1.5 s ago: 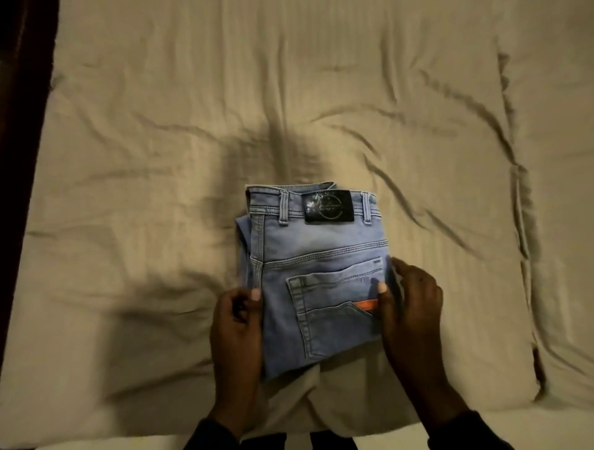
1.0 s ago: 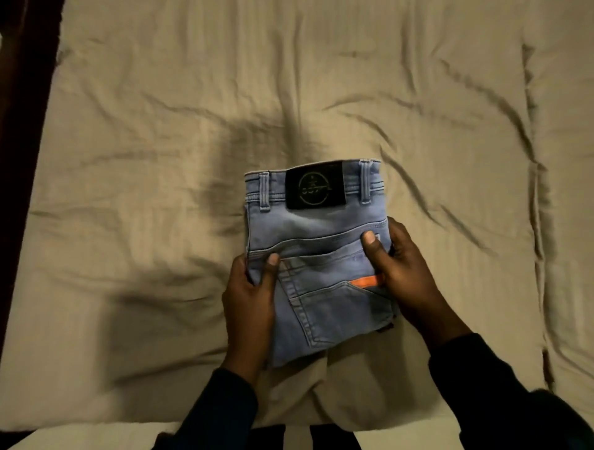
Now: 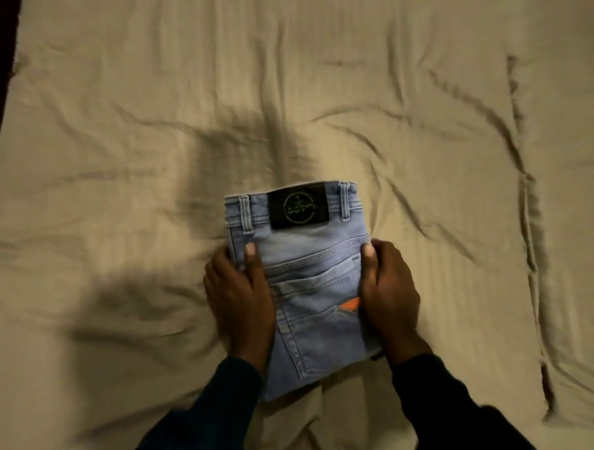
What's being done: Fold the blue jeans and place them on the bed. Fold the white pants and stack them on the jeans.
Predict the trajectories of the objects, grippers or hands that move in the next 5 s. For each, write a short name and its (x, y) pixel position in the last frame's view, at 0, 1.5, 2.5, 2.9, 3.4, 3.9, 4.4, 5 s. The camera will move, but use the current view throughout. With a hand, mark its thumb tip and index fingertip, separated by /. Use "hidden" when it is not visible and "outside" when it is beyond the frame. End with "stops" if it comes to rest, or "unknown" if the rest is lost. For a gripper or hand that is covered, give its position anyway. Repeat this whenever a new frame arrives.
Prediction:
folded blue jeans: (306, 286) outside outside outside stops
left hand: (251, 247)/(238, 251) outside outside outside outside unknown
right hand: (370, 249)/(367, 253) outside outside outside outside unknown

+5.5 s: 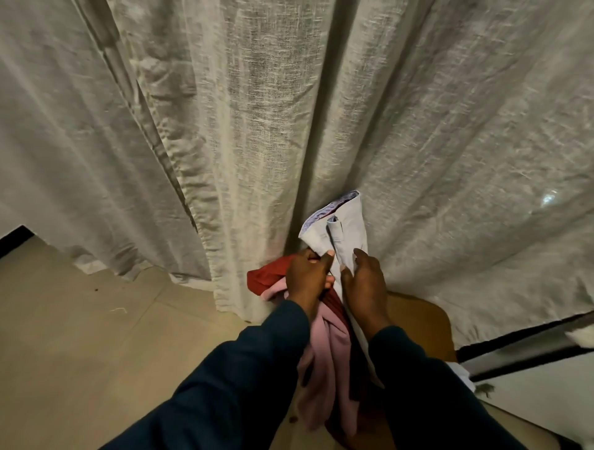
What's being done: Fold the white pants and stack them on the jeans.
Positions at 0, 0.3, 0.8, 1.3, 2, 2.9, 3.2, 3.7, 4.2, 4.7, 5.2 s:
white pants: (345, 274) (358, 297) outside (590, 217) outside outside outside outside hidden hidden outside
left hand: (330, 251)/(328, 258) (340, 246)/(339, 235) (581, 128)/(572, 118) (536, 42)/(523, 44) unknown
right hand: (345, 267)/(356, 251) (386, 253)/(380, 252) outside outside outside unknown

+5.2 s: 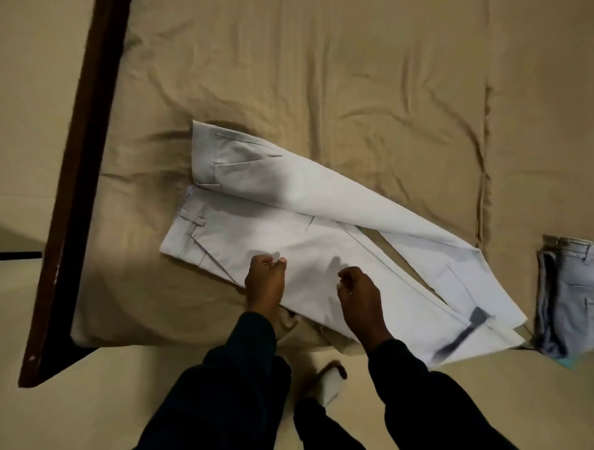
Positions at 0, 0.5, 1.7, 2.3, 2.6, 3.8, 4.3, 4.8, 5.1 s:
white pants: (329, 237) (329, 237) (363, 234) (403, 207) (393, 201) (341, 163) (342, 161) (379, 150) (400, 144)
left hand: (283, 259)/(274, 261) (290, 270)/(278, 270) (441, 236)/(433, 237) (448, 191)/(446, 197) (460, 184)/(446, 199) (277, 121)/(268, 128) (340, 133)/(335, 138) (385, 160)/(388, 152) (401, 99)/(400, 85)
right hand: (342, 285)/(340, 275) (399, 319)/(397, 311) (477, 291)/(471, 306) (523, 273)/(532, 287) (523, 222)/(531, 223) (411, 138)/(407, 146) (420, 157)/(397, 145) (470, 126)/(447, 125) (523, 153)/(492, 135)

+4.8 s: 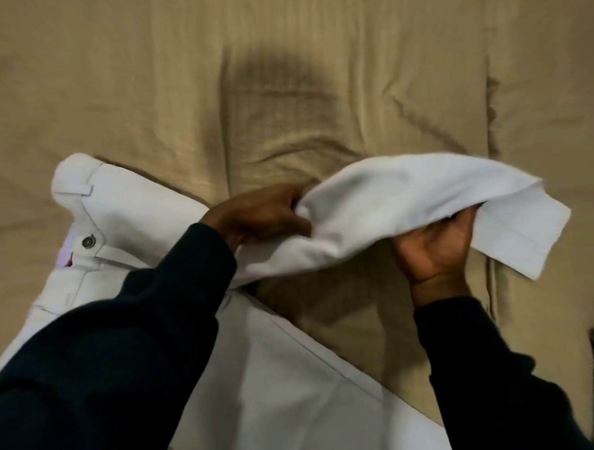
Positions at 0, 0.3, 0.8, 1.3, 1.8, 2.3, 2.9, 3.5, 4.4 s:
white pants: (251, 278) (308, 265) (469, 252) (428, 248) (420, 228) (420, 228) (274, 258) (224, 270) (248, 241)
left hand: (318, 235)/(326, 217) (324, 140)/(325, 112) (459, 213)/(471, 175) (444, 203)/(443, 167) (450, 202)/(451, 168) (440, 199)/(448, 164) (225, 146)/(223, 149) (152, 185)/(137, 174) (216, 192)/(206, 157)
right hand: (453, 174)/(419, 162) (556, 198)/(500, 166) (558, 169)/(529, 152) (580, 225)/(586, 216) (449, 190)/(450, 156) (534, 168)/(559, 143) (387, 170)/(388, 146) (250, 172)/(258, 165) (334, 173)/(350, 142)

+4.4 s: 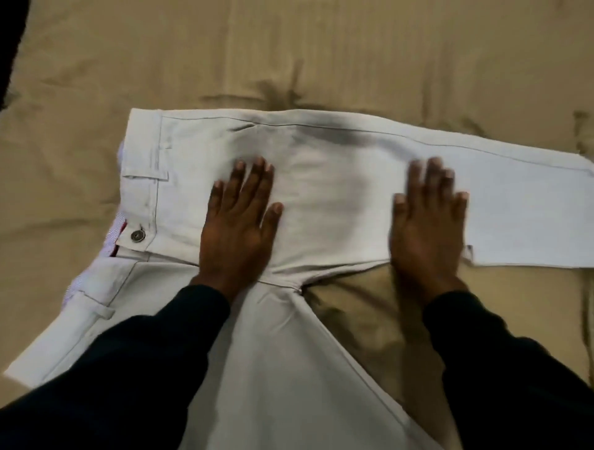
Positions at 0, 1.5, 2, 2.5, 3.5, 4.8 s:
white pants: (302, 264) (319, 302) (404, 356) (356, 310) (277, 266) hidden
left hand: (273, 207)/(267, 170) outside outside outside (20, 321)/(28, 312) unknown
right hand: (404, 197)/(424, 165) outside outside (551, 415)/(535, 402) (228, 246)/(252, 271) unknown

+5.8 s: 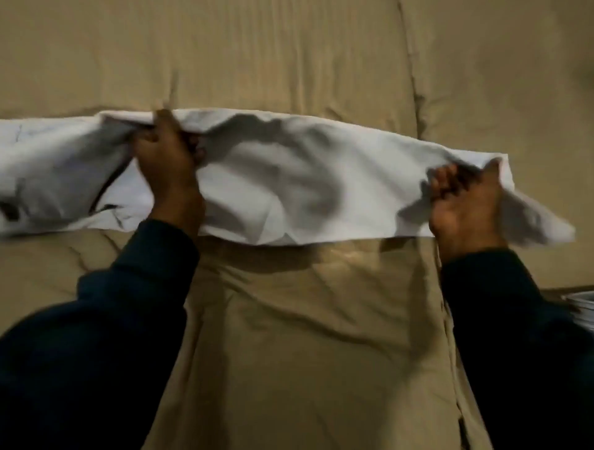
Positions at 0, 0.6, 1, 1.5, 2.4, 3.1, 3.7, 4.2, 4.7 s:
white pants: (227, 181) (230, 177) (234, 187) (232, 276) (161, 306) (198, 283) (199, 281) (201, 282) (208, 284)
left hand: (170, 89)/(179, 108) (182, 210)/(193, 208) (155, 211)/(158, 204) (61, 272)/(89, 282) outside (70, 348)/(66, 346) (199, 358)/(214, 341) (392, 327)/(371, 304) (440, 324)/(412, 301)
right hand: (490, 165)/(462, 172) (353, 214)/(351, 221) (351, 233)/(354, 227) (251, 257)/(252, 260) outside/(7, 172) (129, 357)/(137, 315) (257, 352)/(258, 325) (388, 240)/(373, 223) (419, 258)/(417, 251)

